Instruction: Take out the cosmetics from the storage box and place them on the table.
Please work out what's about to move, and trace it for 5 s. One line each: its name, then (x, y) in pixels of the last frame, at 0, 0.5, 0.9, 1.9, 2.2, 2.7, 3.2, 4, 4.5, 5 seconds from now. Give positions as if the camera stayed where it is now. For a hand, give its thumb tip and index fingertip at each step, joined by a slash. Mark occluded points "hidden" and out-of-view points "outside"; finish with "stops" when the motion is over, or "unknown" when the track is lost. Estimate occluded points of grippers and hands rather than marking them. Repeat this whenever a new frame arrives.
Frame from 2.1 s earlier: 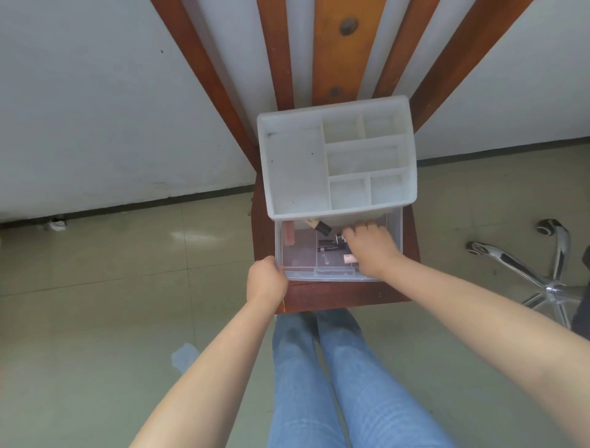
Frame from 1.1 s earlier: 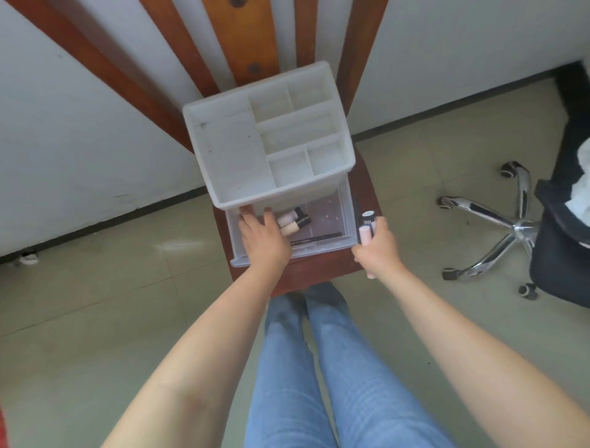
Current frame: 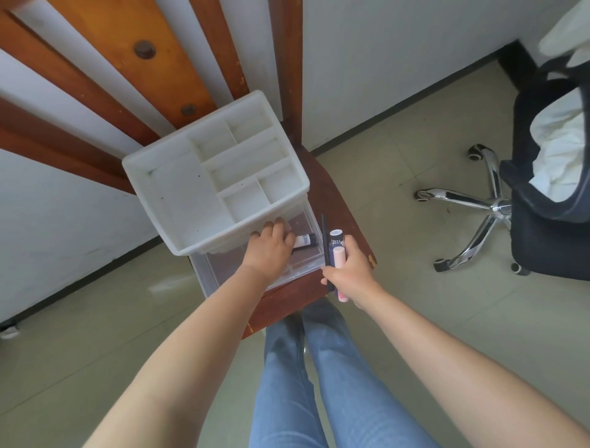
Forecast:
clear plastic drawer: (260, 254) (260, 254) (260, 254) (254, 229) (262, 224) stops
bunch of navy tube, pink tube and black pencil: (337, 256) (336, 257) (324, 295) (267, 252) (311, 264) outside outside hidden hidden hidden
bunch of black-capped concealer tubes and thin pencil: (295, 243) (289, 251) (261, 261) (194, 279) (251, 280) outside outside hidden hidden hidden
left hand: (282, 250)/(287, 228) (277, 251)/(276, 236) (258, 269)/(252, 259) (182, 289)/(177, 275) (228, 274)/(237, 258) outside outside unknown
right hand: (325, 270)/(331, 255) (324, 270)/(332, 256) (327, 304)/(319, 292) (285, 263)/(270, 239) (323, 281)/(318, 249) outside outside unknown

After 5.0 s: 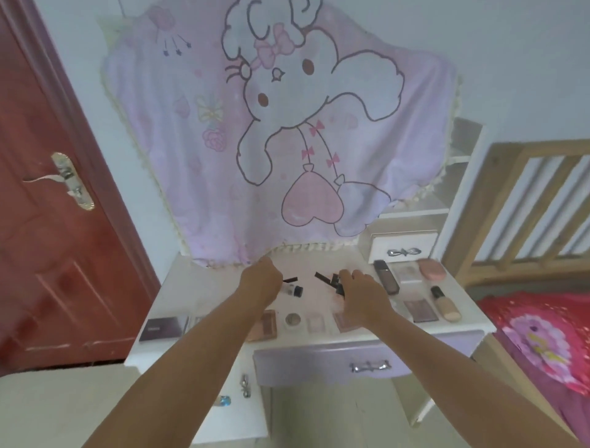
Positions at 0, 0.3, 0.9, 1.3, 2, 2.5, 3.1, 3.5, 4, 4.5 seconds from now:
bunch of navy tube, pink tube and black pencil: (337, 285) (328, 253) (324, 260) (322, 251) hidden hidden hidden hidden hidden hidden
bunch of black-capped concealer tubes and thin pencil: (288, 288) (298, 257) (312, 257) (305, 262) hidden hidden hidden hidden hidden hidden
left hand: (265, 282)/(265, 275) (283, 258)/(281, 256) (302, 261)/(299, 260) (296, 260)/(289, 255) outside unknown
right hand: (343, 295)/(341, 277) (329, 257)/(329, 246) (329, 265)/(326, 255) (319, 261)/(320, 245) outside unknown

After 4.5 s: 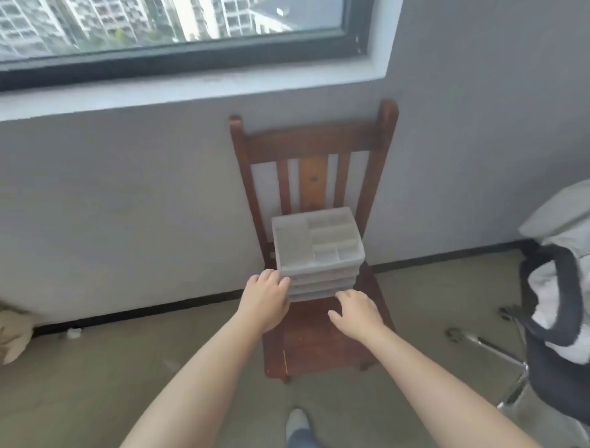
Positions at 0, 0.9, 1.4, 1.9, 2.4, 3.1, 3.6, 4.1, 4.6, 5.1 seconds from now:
bunch of red, silver and black makeup pencils: hidden hidden (297, 269) (297, 269) (304, 271) (380, 265) (392, 292) (395, 289) stops
bunch of yellow and gold makeup brushes: hidden (322, 332) (322, 332) (322, 332) (322, 332) (322, 332) (320, 326) (321, 320) (314, 320) (315, 319)
left hand: (287, 313)/(280, 293) (286, 272)/(288, 263) (288, 328)/(279, 324) (286, 327)/(283, 327) (285, 325)/(278, 318) (322, 324)/(316, 289) (325, 324)/(328, 285) (331, 319)/(333, 294) (324, 310)/(324, 302) (322, 308)/(325, 303)
right hand: (329, 308)/(338, 296) (328, 309)/(331, 307) (320, 327)/(320, 333) (322, 304)/(307, 286) (325, 301)/(317, 295) (384, 315)/(385, 307) (364, 339)/(372, 332) (361, 328)/(370, 322) (359, 325)/(368, 318) (359, 325)/(367, 318)

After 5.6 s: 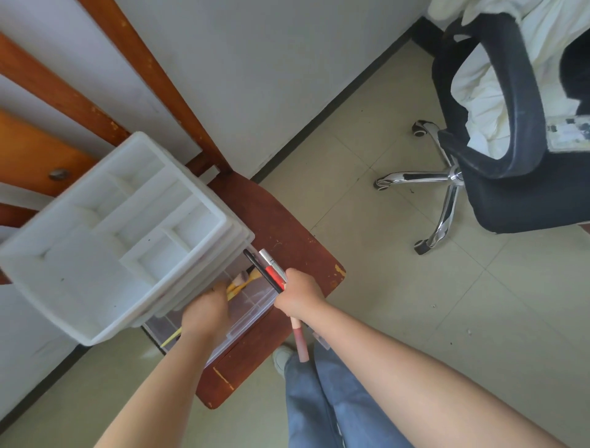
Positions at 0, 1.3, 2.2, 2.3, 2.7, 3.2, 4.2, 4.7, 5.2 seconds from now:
bunch of red, silver and black makeup pencils: (284, 289) (246, 284) hidden hidden hidden hidden hidden hidden hidden
bunch of yellow and gold makeup brushes: (224, 294) (153, 272) hidden hidden hidden hidden hidden hidden hidden
left hand: (224, 298)/(224, 285) (133, 290)/(107, 300) unknown
right hand: (283, 298)/(284, 290) (270, 297)/(261, 290) unknown

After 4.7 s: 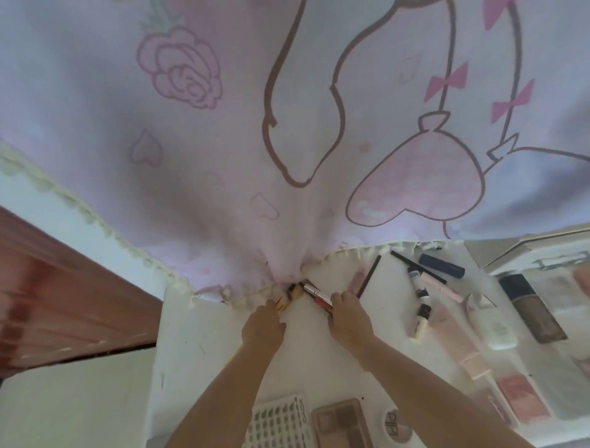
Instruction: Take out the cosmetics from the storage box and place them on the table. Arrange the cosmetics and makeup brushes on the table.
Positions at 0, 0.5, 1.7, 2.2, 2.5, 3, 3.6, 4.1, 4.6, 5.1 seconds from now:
bunch of red, silver and black makeup pencils: (325, 301) (330, 318) (318, 333) stops
bunch of yellow and gold makeup brushes: (281, 303) (283, 321) (266, 340) stops
left hand: (282, 320)/(271, 305) (284, 345)/(272, 310) outside outside/(152, 418) outside/(156, 424) (47, 353)/(66, 314) outside outside unknown
right hand: (332, 311)/(333, 300) (328, 334)/(340, 300) outside/(295, 424) outside/(192, 432) outside/(186, 435) (107, 410)/(74, 392) outside outside unknown

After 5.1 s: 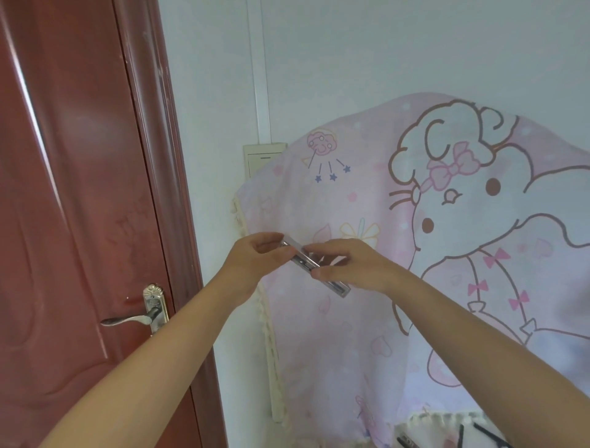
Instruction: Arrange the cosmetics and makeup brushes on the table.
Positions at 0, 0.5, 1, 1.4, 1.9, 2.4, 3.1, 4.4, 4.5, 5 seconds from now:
gray rectangular powder compact: (315, 266) (307, 281) (283, 391) outside outside outside stops
clear false eyelash box: outside outside outside outside outside outside outside (322, 397) (325, 429) outside
left hand: (290, 252)/(287, 239) (274, 273)/(280, 256) (243, 419)/(254, 386) outside outside outside outside (284, 397)/(295, 365) (284, 429)/(294, 394) outside
right hand: (308, 271)/(294, 252) (310, 273)/(295, 269) (293, 350)/(290, 365) outside outside outside outside (349, 362)/(336, 361) (356, 374)/(344, 388) outside

